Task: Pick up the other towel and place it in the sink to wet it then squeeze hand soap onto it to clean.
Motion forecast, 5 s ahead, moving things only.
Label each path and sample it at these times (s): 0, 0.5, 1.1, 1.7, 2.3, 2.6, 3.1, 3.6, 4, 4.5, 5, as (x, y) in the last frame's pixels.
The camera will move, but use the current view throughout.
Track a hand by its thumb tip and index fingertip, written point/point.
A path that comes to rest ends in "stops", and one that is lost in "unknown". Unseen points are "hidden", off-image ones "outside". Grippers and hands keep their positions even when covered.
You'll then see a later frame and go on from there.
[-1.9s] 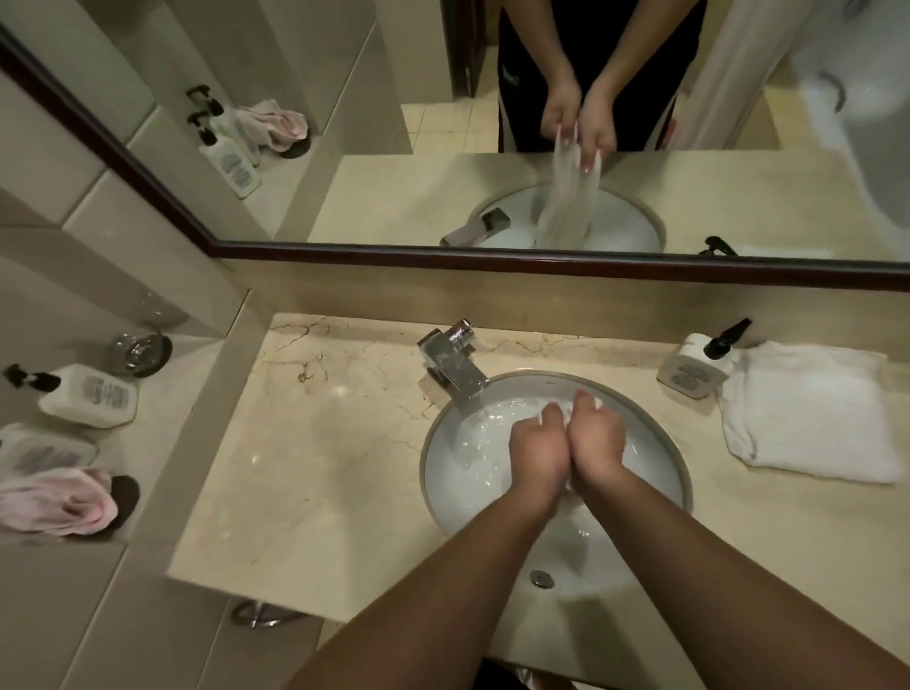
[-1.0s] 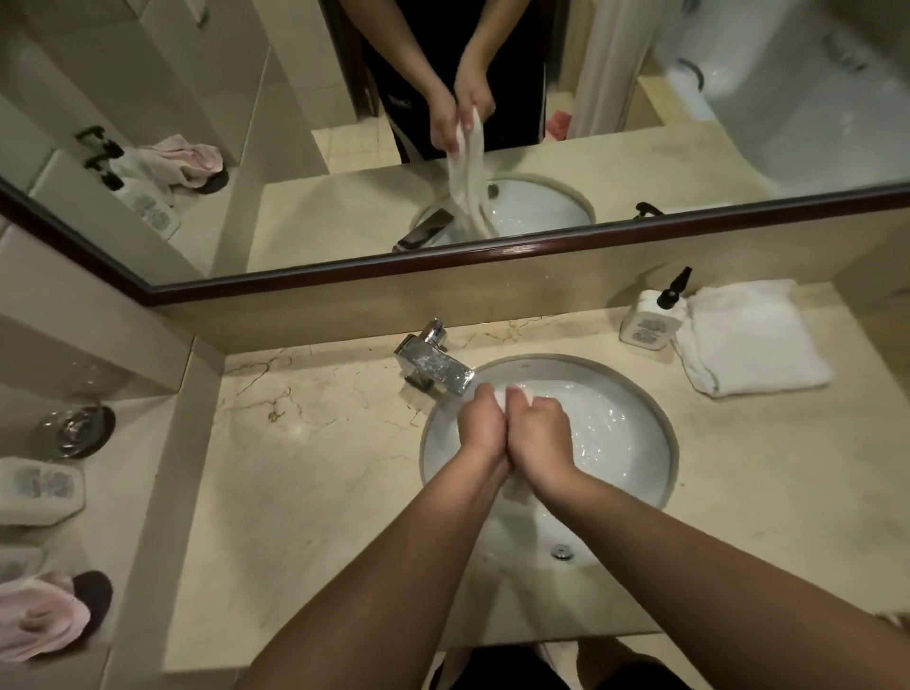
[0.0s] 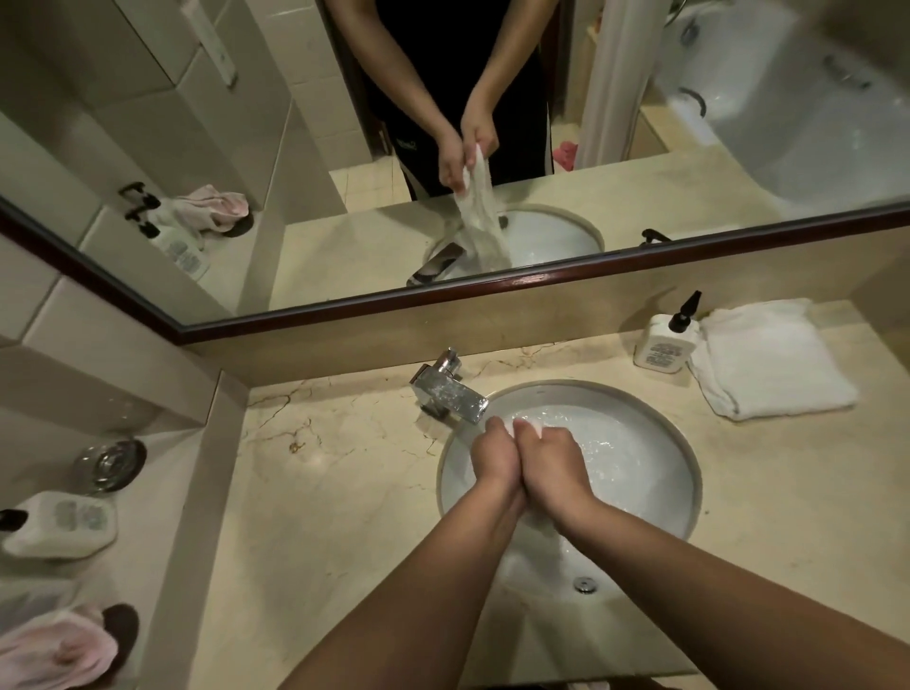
wet white towel: (532, 524) (557, 502) (568, 509) (566, 530) (564, 515) (576, 466) (563, 507) (563, 497) (567, 499) (575, 485) (579, 488)
left hand: (505, 425)/(522, 439) (534, 416)/(555, 434) (542, 424)/(564, 442) (547, 427)/(568, 444) (538, 417)/(558, 434) (548, 424)/(566, 450) (512, 500)/(501, 483) (531, 483)/(524, 485) (539, 463)/(554, 486) (535, 453)/(563, 469) (559, 412)/(579, 443)
right hand: (524, 419)/(517, 453) (558, 399)/(549, 431) (563, 407)/(555, 439) (567, 419)/(561, 451) (560, 415)/(550, 443) (593, 415)/(589, 445) (598, 488)/(631, 474) (600, 461)/(605, 469) (581, 471)/(574, 490) (606, 429)/(610, 443) (570, 387)/(568, 426)

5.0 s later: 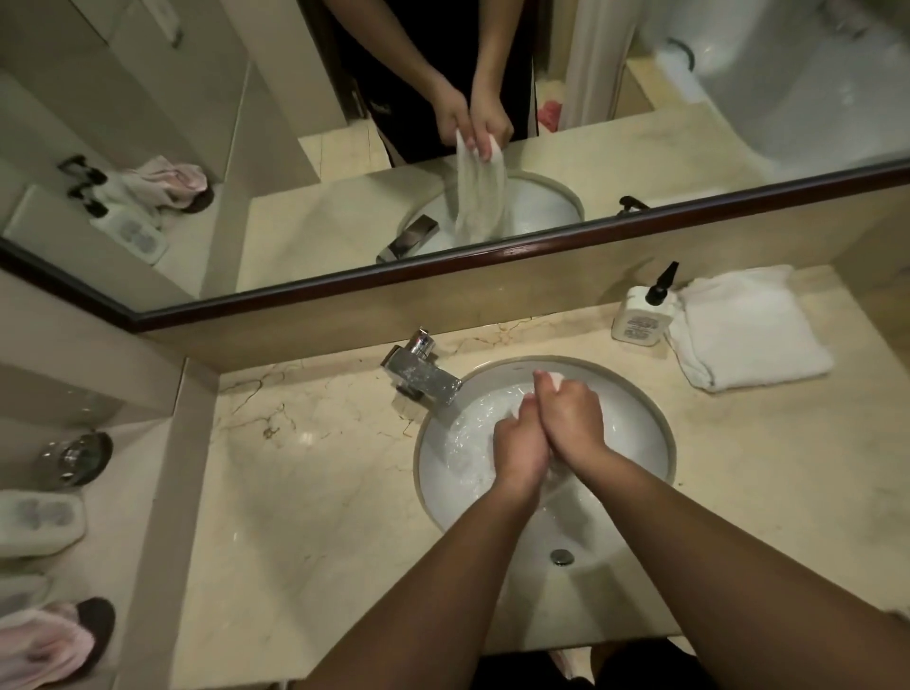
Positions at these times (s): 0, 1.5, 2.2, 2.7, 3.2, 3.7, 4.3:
wet white towel: (550, 469) (537, 459) (535, 436) (560, 473) (529, 456) (551, 465) (559, 468)
left hand: (529, 393)/(551, 423) (499, 379)/(527, 399) (505, 380)/(538, 409) (524, 387)/(548, 408) (494, 381)/(516, 399) (517, 382)/(539, 401) (525, 388)/(540, 407)
right hand: (541, 367)/(539, 406) (525, 379)/(523, 408) (541, 371)/(545, 400) (548, 361)/(542, 403) (527, 383)/(525, 422) (542, 363)/(539, 398) (551, 366)/(550, 401)

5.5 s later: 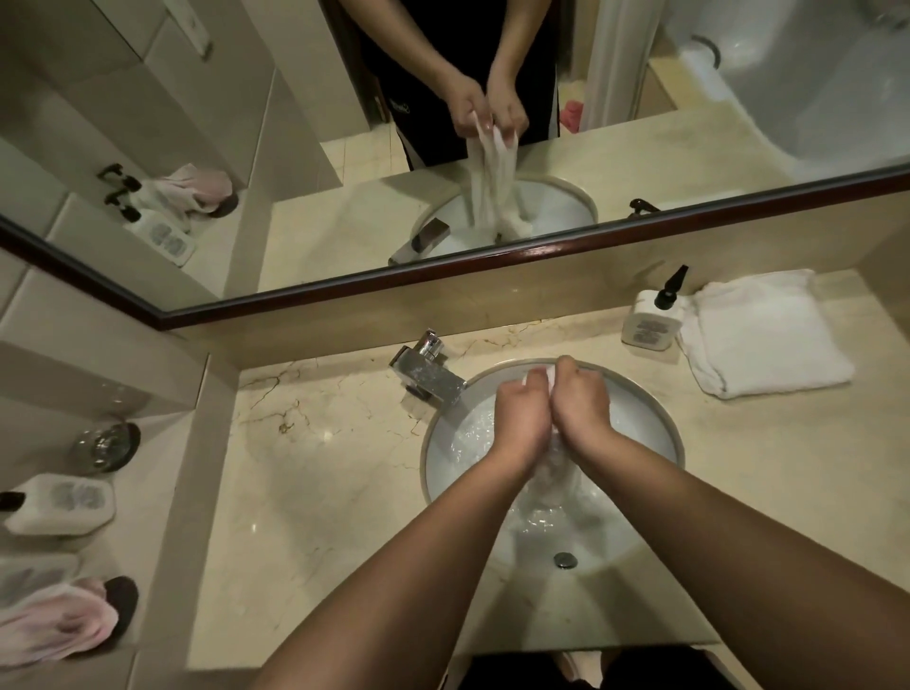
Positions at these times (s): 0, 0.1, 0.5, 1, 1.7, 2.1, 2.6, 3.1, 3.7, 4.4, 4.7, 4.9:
wet white towel: (552, 467) (543, 460) (546, 460) (554, 452) (543, 492) (543, 486) (556, 482) (558, 487) (540, 413) (562, 419) (589, 463) (570, 451)
left hand: (534, 375)/(544, 398) (514, 370)/(526, 389) (523, 375)/(536, 398) (532, 390)/(552, 411) (489, 498)/(472, 489) (503, 469)/(493, 476) (530, 463)/(539, 482) (498, 455)/(525, 472) (513, 424)/(519, 430) (533, 385)/(532, 413) (540, 395)/(577, 421) (523, 403)/(554, 414)
right hand: (562, 359)/(548, 393) (550, 373)/(541, 403) (558, 377)/(547, 410) (564, 388)/(553, 416) (600, 470)/(626, 457) (584, 456)/(607, 468) (577, 468)/(580, 482) (599, 449)/(586, 467) (542, 416)/(537, 414) (562, 388)/(570, 392) (572, 368)/(570, 406) (543, 390)/(550, 421)

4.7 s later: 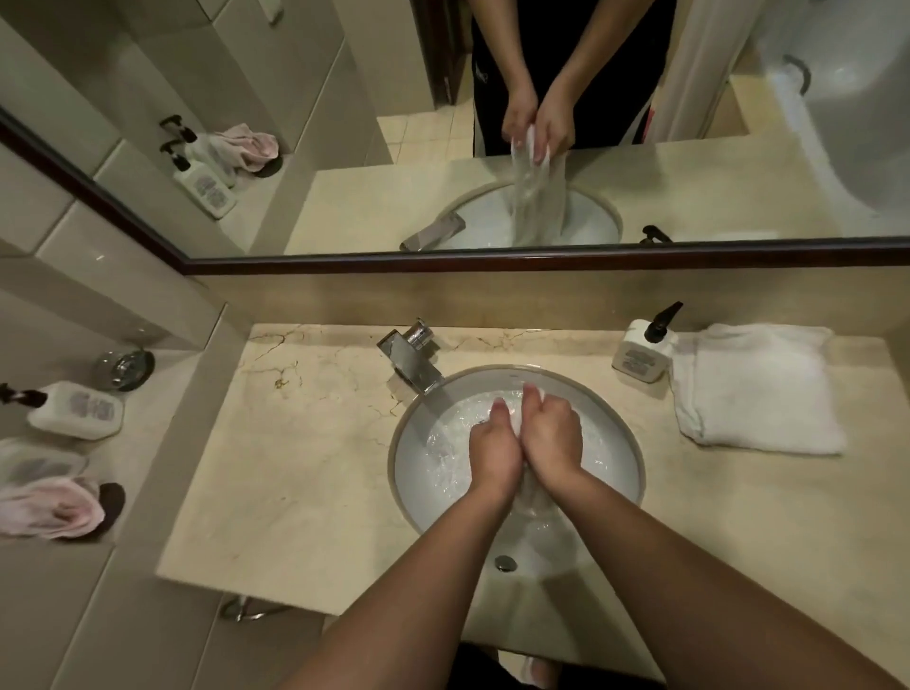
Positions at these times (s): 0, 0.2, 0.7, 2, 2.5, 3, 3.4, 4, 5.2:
wet white towel: (526, 477) (513, 461) (527, 466) (538, 464) (525, 424) (548, 440) (532, 436) (533, 455) (499, 487)
left hand: (495, 402)/(526, 434) (481, 407)/(507, 423) (508, 409)/(526, 432) (508, 403)/(530, 429) (493, 394)/(520, 416) (527, 392)/(546, 422) (509, 394)/(531, 418) (507, 401)/(532, 420) (461, 470)/(453, 476)
right hand: (531, 383)/(522, 419) (497, 398)/(500, 429) (521, 392)/(522, 428) (529, 377)/(528, 415) (505, 394)/(506, 428) (551, 364)/(542, 403) (528, 371)/(525, 413) (528, 370)/(528, 411) (541, 483)/(554, 504)

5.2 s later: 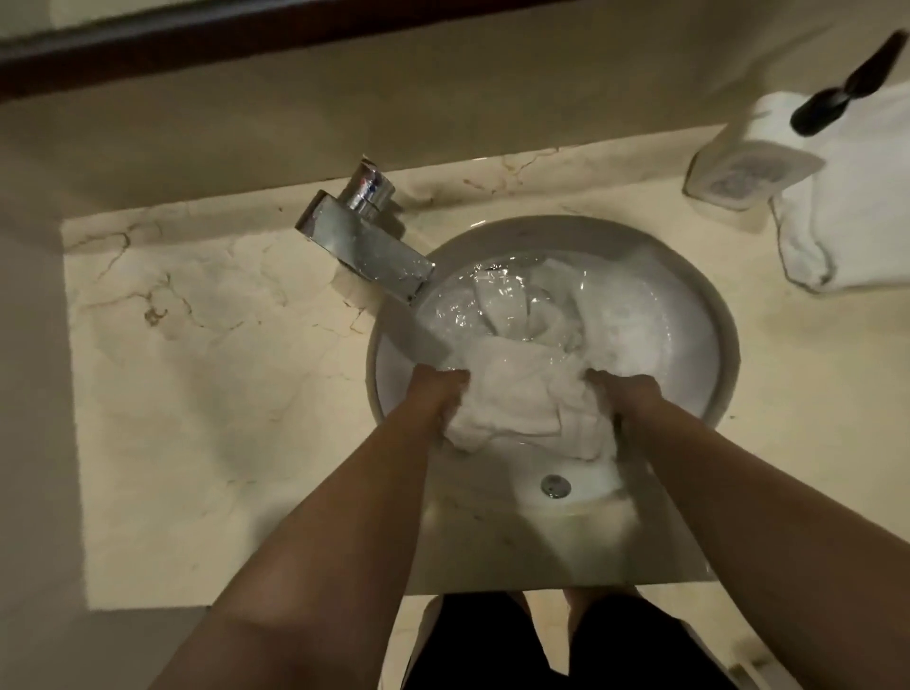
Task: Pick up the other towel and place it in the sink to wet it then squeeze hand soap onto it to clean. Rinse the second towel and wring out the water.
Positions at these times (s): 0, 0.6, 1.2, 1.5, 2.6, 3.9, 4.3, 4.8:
wet white towel: (526, 391) (536, 402) (584, 424) (642, 387) (592, 370) (367, 375) (427, 371) (476, 374)
left hand: (470, 380)/(459, 388) (497, 391)/(502, 405) (513, 347)/(533, 371) (611, 353)/(652, 399) (545, 294)/(540, 335) (283, 307)/(306, 319) (362, 322)/(378, 331) (411, 317)/(410, 324)
right hand: (583, 376)/(601, 398) (581, 376)/(565, 398) (615, 360)/(586, 395) (637, 298)/(609, 356) (606, 302)/(561, 360) (380, 137)/(385, 173) (496, 355)/(519, 336) (518, 323)/(523, 300)

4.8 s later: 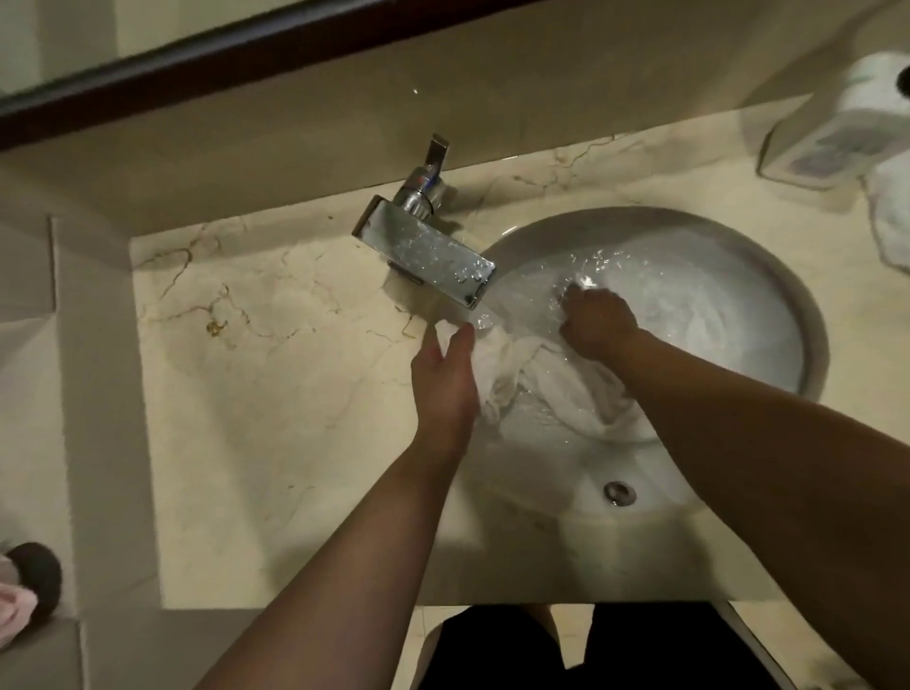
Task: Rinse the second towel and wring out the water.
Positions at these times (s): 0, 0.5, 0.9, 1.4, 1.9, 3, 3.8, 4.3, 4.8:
wet white towel: (537, 377) (548, 374) (548, 373) (627, 399) (661, 390) (697, 408) (640, 485) (597, 485) (604, 510)
left hand: (470, 319)/(465, 326) (468, 316)/(463, 325) (480, 357)/(482, 353) (583, 392)/(597, 398) (607, 412)/(587, 406) (573, 363)/(547, 388) (417, 378)/(402, 401) (337, 403)/(352, 384) (414, 424)/(374, 387)
right hand: (572, 322)/(574, 298) (564, 304)/(575, 295) (558, 374)/(572, 379) (667, 374)/(664, 394) (766, 352)/(739, 366) (810, 367)/(781, 370) (753, 448)/(769, 452) (909, 418)/outside (888, 461)/(901, 477)

